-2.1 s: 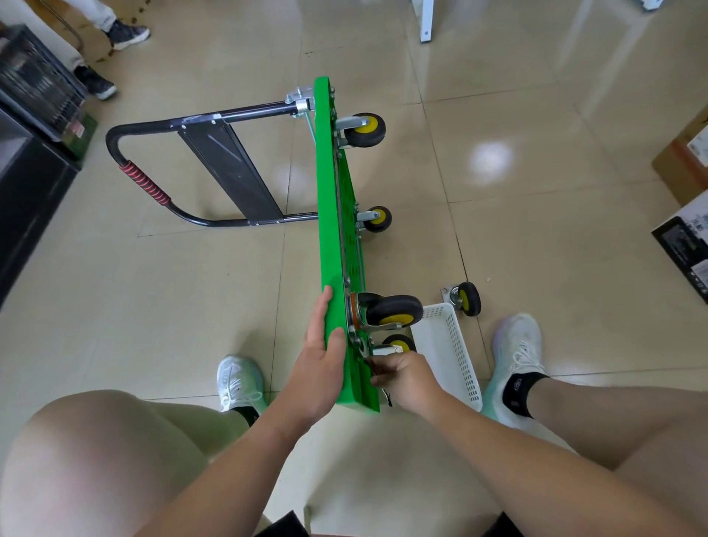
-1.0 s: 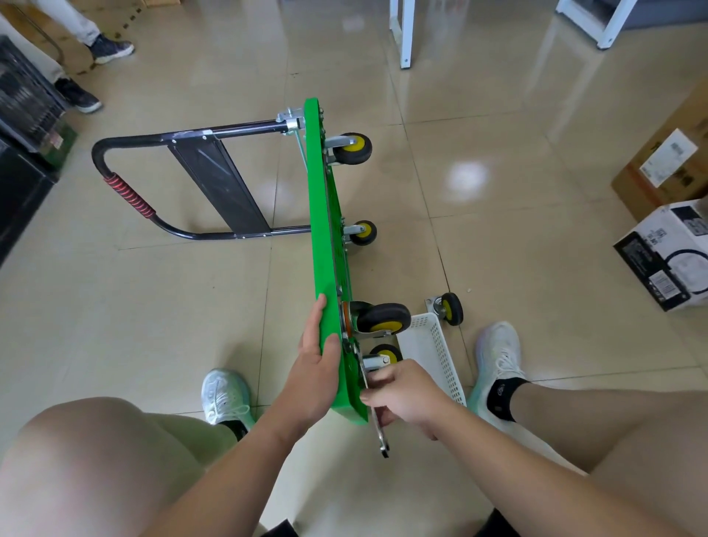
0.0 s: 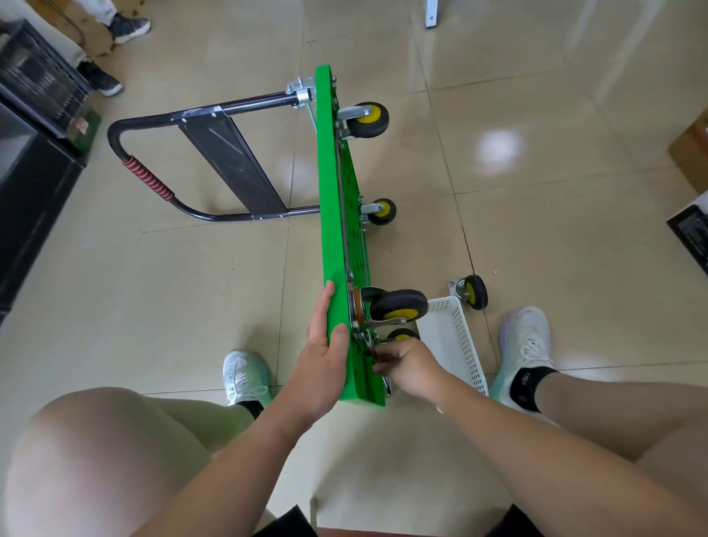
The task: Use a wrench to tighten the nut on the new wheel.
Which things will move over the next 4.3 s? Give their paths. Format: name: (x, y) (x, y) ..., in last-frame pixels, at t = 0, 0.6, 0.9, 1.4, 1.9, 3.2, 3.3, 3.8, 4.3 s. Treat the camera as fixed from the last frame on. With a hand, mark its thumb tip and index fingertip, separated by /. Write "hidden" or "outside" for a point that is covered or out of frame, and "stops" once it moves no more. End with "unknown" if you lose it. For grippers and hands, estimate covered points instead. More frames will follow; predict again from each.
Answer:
silver combination wrench: (377, 363) (379, 388) (380, 384) (385, 373) (378, 381) (386, 378) (383, 376) (378, 371) (369, 377)
right hand: (371, 374)/(360, 352) (366, 382)/(363, 370) (369, 384)/(365, 378) (379, 378)/(368, 358) (368, 381)/(363, 359) (380, 382)/(371, 361) (376, 382)/(368, 360) (373, 376)/(363, 357) (356, 366)/(355, 369)

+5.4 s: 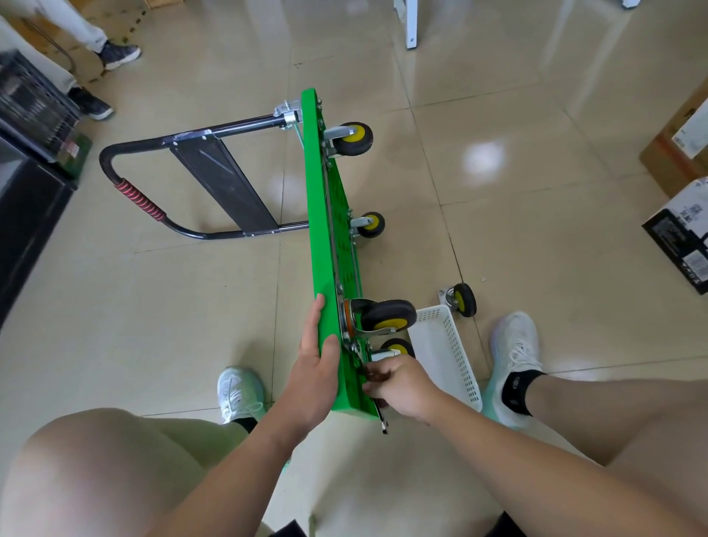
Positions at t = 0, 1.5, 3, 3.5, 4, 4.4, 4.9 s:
silver combination wrench: (371, 387) (373, 379) (369, 383) (370, 393) (369, 394) (387, 389) (370, 375)
right hand: (363, 390)/(359, 371) (365, 386)/(356, 364) (368, 390)/(363, 368) (367, 406)/(358, 377) (362, 401)/(358, 399) (384, 400)/(378, 374) (370, 386)/(360, 366)

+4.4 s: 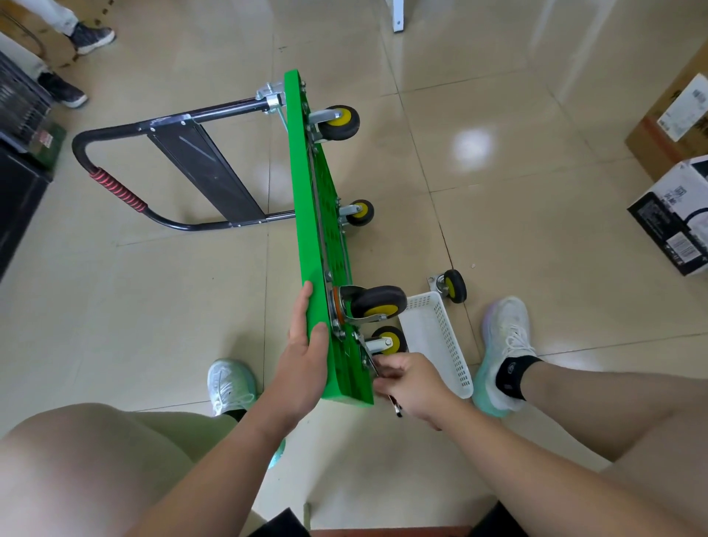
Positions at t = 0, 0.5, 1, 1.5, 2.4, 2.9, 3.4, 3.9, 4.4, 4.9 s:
silver combination wrench: (378, 375) (361, 363) (361, 363) (361, 367) (357, 374) (377, 376) (362, 366) (363, 357) (359, 361) (359, 375)
right hand: (375, 387)/(369, 361) (361, 373)/(351, 354) (366, 375)/(351, 358) (368, 381)/(356, 364) (339, 366)/(342, 374) (371, 384)/(368, 363) (362, 380)/(355, 359) (367, 364)/(355, 347) (361, 376)/(352, 356) (343, 363)/(344, 370)

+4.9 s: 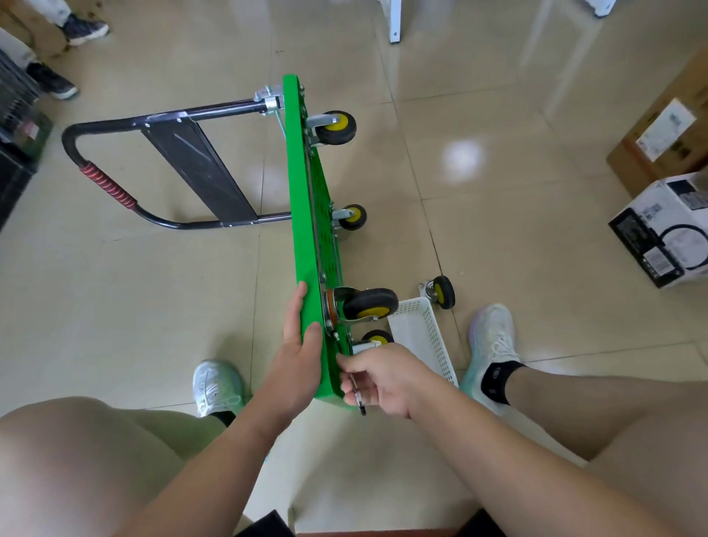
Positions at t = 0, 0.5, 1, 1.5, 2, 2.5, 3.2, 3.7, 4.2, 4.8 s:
silver combination wrench: (351, 376) (370, 384) (351, 359) (352, 363) (348, 379) (361, 376) (354, 358) (351, 370) (351, 354) (350, 355)
right hand: (334, 364)/(336, 371) (360, 387)/(358, 367) (352, 366)/(342, 351) (350, 374)/(338, 356) (332, 364)/(336, 372) (353, 379)/(346, 368) (352, 367)/(340, 357) (349, 375)/(339, 365) (347, 358)/(335, 346) (348, 354)/(340, 344)

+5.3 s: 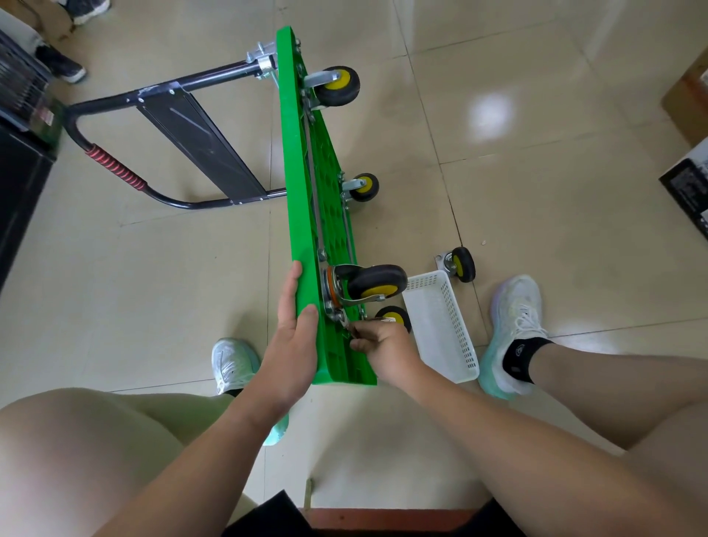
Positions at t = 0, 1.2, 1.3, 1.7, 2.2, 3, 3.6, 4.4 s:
silver combination wrench: (357, 339) (373, 359) (369, 353) (359, 343) (360, 348) (359, 358) (361, 360) (355, 365)
right hand: (355, 346)/(346, 329) (361, 358)/(361, 342) (358, 352)/(356, 336) (353, 348)/(347, 333) (357, 349)/(351, 339) (349, 349)/(345, 348) (355, 364)/(346, 350) (347, 364)/(344, 365)

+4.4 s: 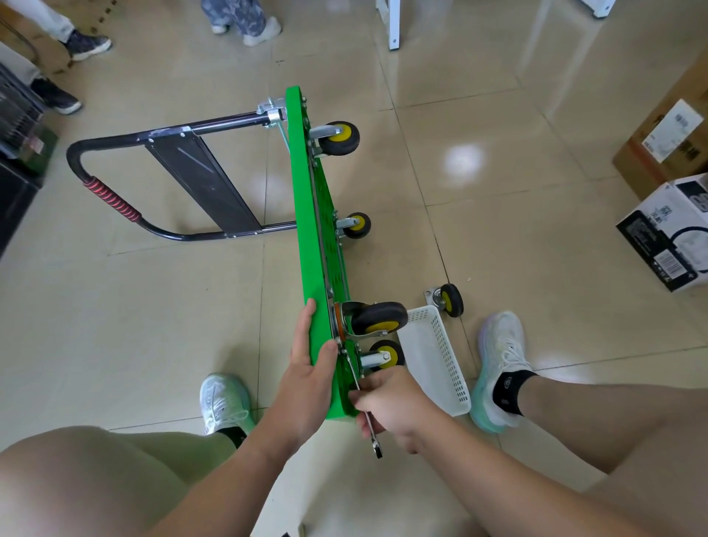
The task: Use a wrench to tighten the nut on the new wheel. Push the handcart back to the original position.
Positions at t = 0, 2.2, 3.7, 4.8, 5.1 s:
silver combination wrench: (361, 400) (417, 372) hidden hidden hidden
right hand: (353, 398)/(350, 400) (422, 360)/(425, 363) unknown

